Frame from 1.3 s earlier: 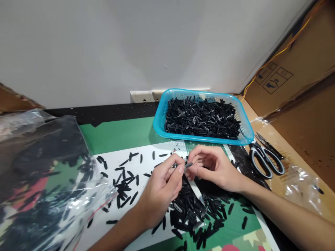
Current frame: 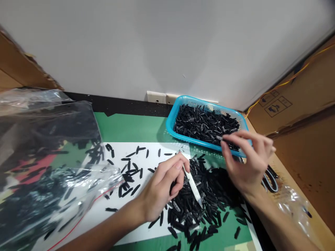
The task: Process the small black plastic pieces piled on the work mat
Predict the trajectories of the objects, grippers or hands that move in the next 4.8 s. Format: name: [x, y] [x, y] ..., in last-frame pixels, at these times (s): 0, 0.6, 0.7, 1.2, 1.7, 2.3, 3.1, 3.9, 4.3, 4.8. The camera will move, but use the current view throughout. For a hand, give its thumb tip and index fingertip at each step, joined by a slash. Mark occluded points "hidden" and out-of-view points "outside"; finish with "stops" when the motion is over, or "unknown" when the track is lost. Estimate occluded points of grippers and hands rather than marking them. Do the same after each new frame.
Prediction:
small black plastic piece: hidden hidden hidden [189, 173] [193, 167] [192, 169] [192, 172] [221, 142] hidden hidden
small black plastic piece: hidden hidden hidden hidden hidden hidden hidden [191, 171] [197, 181] [198, 174]
left hand: [183, 160]/[187, 175] [187, 166]/[194, 171] [187, 167]/[193, 173] [190, 167]/[183, 186] [192, 167]/[188, 182] [193, 169]/[189, 181] [192, 169]/[189, 180] [197, 173]/[193, 179] [201, 183]/[193, 192] [198, 174]/[197, 185]
right hand: [223, 144]/[223, 138] [183, 190]/[177, 194] [186, 191]/[178, 194] [195, 173]/[192, 178] [201, 163]/[200, 170] [192, 177]/[196, 171] [195, 176]/[195, 172] [219, 146]/[217, 139] [198, 179]/[202, 191] [200, 167]/[206, 183]

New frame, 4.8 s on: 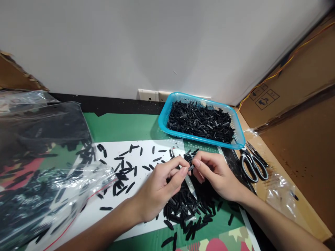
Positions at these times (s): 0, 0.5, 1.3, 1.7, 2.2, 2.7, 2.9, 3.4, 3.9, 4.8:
small black plastic piece: hidden hidden hidden hidden hidden [186, 165] [189, 168] [188, 167] [191, 169] [191, 170]
handful of small black plastic pieces: hidden hidden hidden [165, 187] [175, 201] [175, 196] hidden hidden hidden hidden
left hand: [190, 168]/[190, 179] [186, 165]/[185, 177] [184, 160]/[182, 171] [170, 152]/[184, 160] [181, 163]/[192, 156] [185, 163]/[188, 159] [190, 170]/[188, 180] [188, 168]/[184, 183] [191, 169]/[189, 184] [191, 169]/[187, 186]
right hand: [192, 160]/[198, 176] [189, 166]/[195, 182] [193, 169]/[193, 175] [206, 151]/[199, 144] [177, 197]/[175, 199] [189, 168]/[191, 173] [191, 159]/[195, 164] [189, 164]/[188, 170] [192, 167]/[196, 178] [190, 167]/[193, 180]

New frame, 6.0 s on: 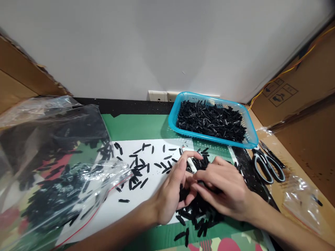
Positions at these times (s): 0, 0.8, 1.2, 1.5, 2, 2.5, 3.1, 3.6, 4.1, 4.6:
handful of small black plastic pieces: [184, 193] hidden hidden hidden hidden hidden [180, 187] hidden hidden hidden
left hand: [186, 156]/[201, 161] [195, 164]/[193, 181] [195, 162]/[193, 181] [198, 163]/[195, 177] [201, 166]/[200, 175] [203, 168]/[201, 178] [190, 154]/[196, 170] [190, 158]/[195, 177] [190, 158]/[196, 176] [191, 157]/[194, 171]
right hand: [197, 183]/[193, 183] [206, 160]/[206, 163] [203, 163]/[203, 166] [203, 163]/[202, 162] [202, 164]/[202, 168] [204, 161]/[206, 172] [197, 188]/[190, 185] [185, 207]/[177, 203] [191, 198]/[181, 200] [202, 163]/[200, 167]

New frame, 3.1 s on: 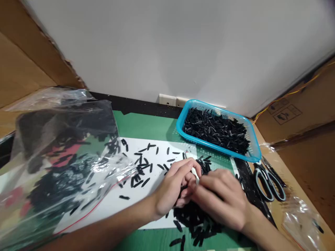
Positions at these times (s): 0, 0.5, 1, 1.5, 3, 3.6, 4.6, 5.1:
small black plastic piece: hidden hidden hidden [199, 167] [202, 169] [204, 167] [204, 172] hidden
left hand: [196, 159]/[200, 175] [195, 162]/[199, 182] [196, 162]/[199, 181] [196, 161]/[197, 176] [203, 167]/[198, 179] [201, 166]/[197, 181] [203, 167]/[195, 182] [200, 165]/[194, 185]
right hand: [200, 193]/[193, 189] [186, 210]/[178, 205] [192, 202]/[183, 203] [207, 169]/[205, 173] [204, 170]/[205, 177] [205, 166]/[205, 173] [205, 177]/[206, 178] [234, 145]/[236, 141]

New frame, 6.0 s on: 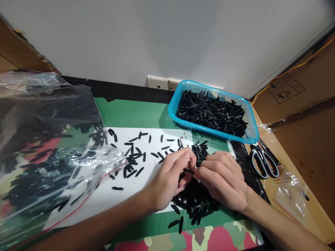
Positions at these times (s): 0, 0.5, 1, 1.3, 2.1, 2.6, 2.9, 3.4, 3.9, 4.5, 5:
small black plastic piece: [189, 171] [199, 159] [198, 158] [199, 158] [196, 157] [197, 157] hidden hidden hidden hidden hidden
left hand: [193, 150]/[193, 169] [198, 155]/[192, 168] [195, 156]/[195, 169] [197, 158]/[194, 169] [194, 157]/[192, 167] [194, 153]/[190, 167] [191, 148]/[192, 165] [186, 146]/[196, 158] unknown
right hand: [201, 174]/[192, 175] [201, 161]/[198, 161] [204, 160]/[202, 169] [201, 158]/[202, 169] [199, 159]/[199, 167] [199, 160]/[196, 161] [215, 149]/[213, 151] [221, 139]/[222, 138] [181, 186]/[182, 190] [203, 154]/[204, 161] [198, 154]/[197, 155]

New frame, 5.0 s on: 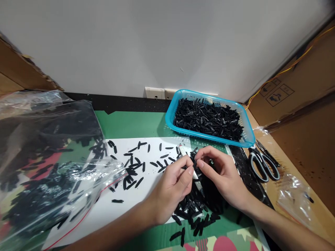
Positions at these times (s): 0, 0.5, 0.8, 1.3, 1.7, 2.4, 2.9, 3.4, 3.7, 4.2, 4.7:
small black plastic piece: [195, 164] [194, 167] [194, 167] [197, 165] [222, 132] hidden hidden hidden hidden hidden hidden
small black plastic piece: hidden hidden hidden hidden hidden [193, 169] [196, 162] [197, 164] [193, 163] [195, 165] [196, 164]
left hand: [194, 167]/[189, 180] [193, 167]/[189, 179] [194, 167]/[189, 179] [196, 168]/[192, 178] [186, 155]/[193, 161] [192, 159]/[195, 164] [195, 165]/[193, 181] [195, 165]/[193, 180] [192, 161]/[190, 179] [194, 162]/[190, 181] [194, 161]/[188, 181]
right hand: [197, 161]/[196, 163] [196, 166]/[195, 169] [197, 167]/[195, 170] [200, 163]/[199, 166] [225, 135]/[221, 134] [196, 173]/[195, 178] [199, 157]/[200, 164] [201, 157]/[199, 165] [198, 163]/[196, 168] [196, 164]/[197, 173] [197, 167]/[195, 170]

